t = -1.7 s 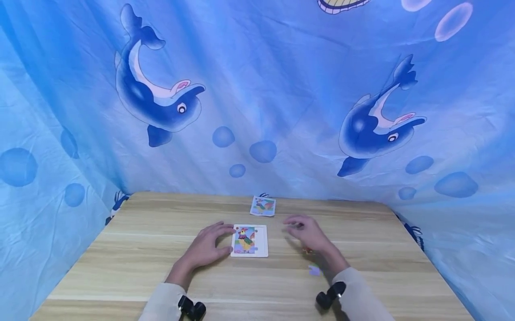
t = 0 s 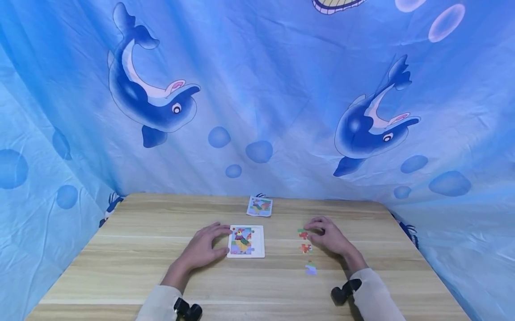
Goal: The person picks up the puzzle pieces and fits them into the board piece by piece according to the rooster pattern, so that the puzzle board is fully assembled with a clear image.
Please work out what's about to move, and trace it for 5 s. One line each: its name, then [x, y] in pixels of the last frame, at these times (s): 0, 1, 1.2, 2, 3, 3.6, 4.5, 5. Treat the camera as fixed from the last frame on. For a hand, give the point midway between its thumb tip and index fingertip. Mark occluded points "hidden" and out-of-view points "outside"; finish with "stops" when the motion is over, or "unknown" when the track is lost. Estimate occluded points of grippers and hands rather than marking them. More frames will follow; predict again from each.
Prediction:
green and red puzzle piece: [303, 234] [295, 228] [287, 227] [263, 231] [256, 233] stops
right hand: [303, 235] [294, 229] [287, 227] [262, 230] [255, 234] [251, 234] [267, 231] [294, 238]

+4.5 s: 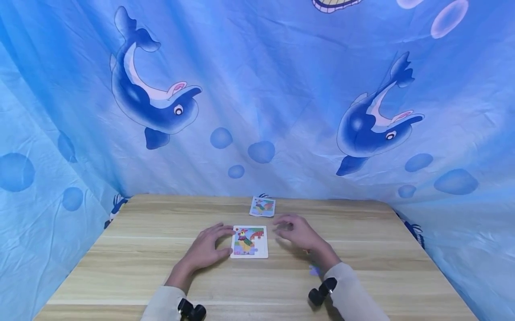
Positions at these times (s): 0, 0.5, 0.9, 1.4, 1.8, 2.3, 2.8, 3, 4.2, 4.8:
orange and red puzzle piece: [308, 252] [308, 252] [308, 252] [310, 249] [309, 248] [305, 243] [288, 235] [284, 234] [259, 239] [258, 240]
right hand: [270, 231] [297, 238] [308, 243] [309, 251] [310, 253] [305, 246] [287, 238] [282, 236] [257, 243] [253, 241]

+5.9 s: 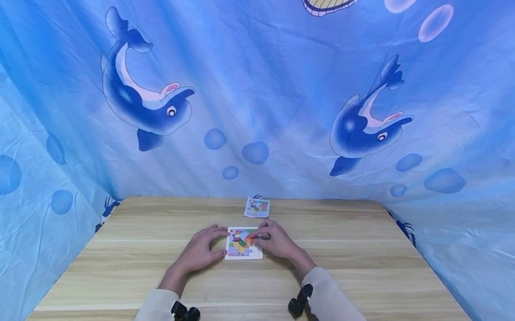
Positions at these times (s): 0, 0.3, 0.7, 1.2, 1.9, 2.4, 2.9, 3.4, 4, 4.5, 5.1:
lavender and green puzzle piece: [309, 270] [309, 270] [309, 270] [309, 270] [308, 270] [308, 270] [302, 265] [279, 251] [257, 250] stops
right hand: [247, 242] [268, 243] [296, 252] [308, 266] [307, 274] [306, 274] [300, 268] [279, 254] [255, 252] [253, 255] [249, 254]

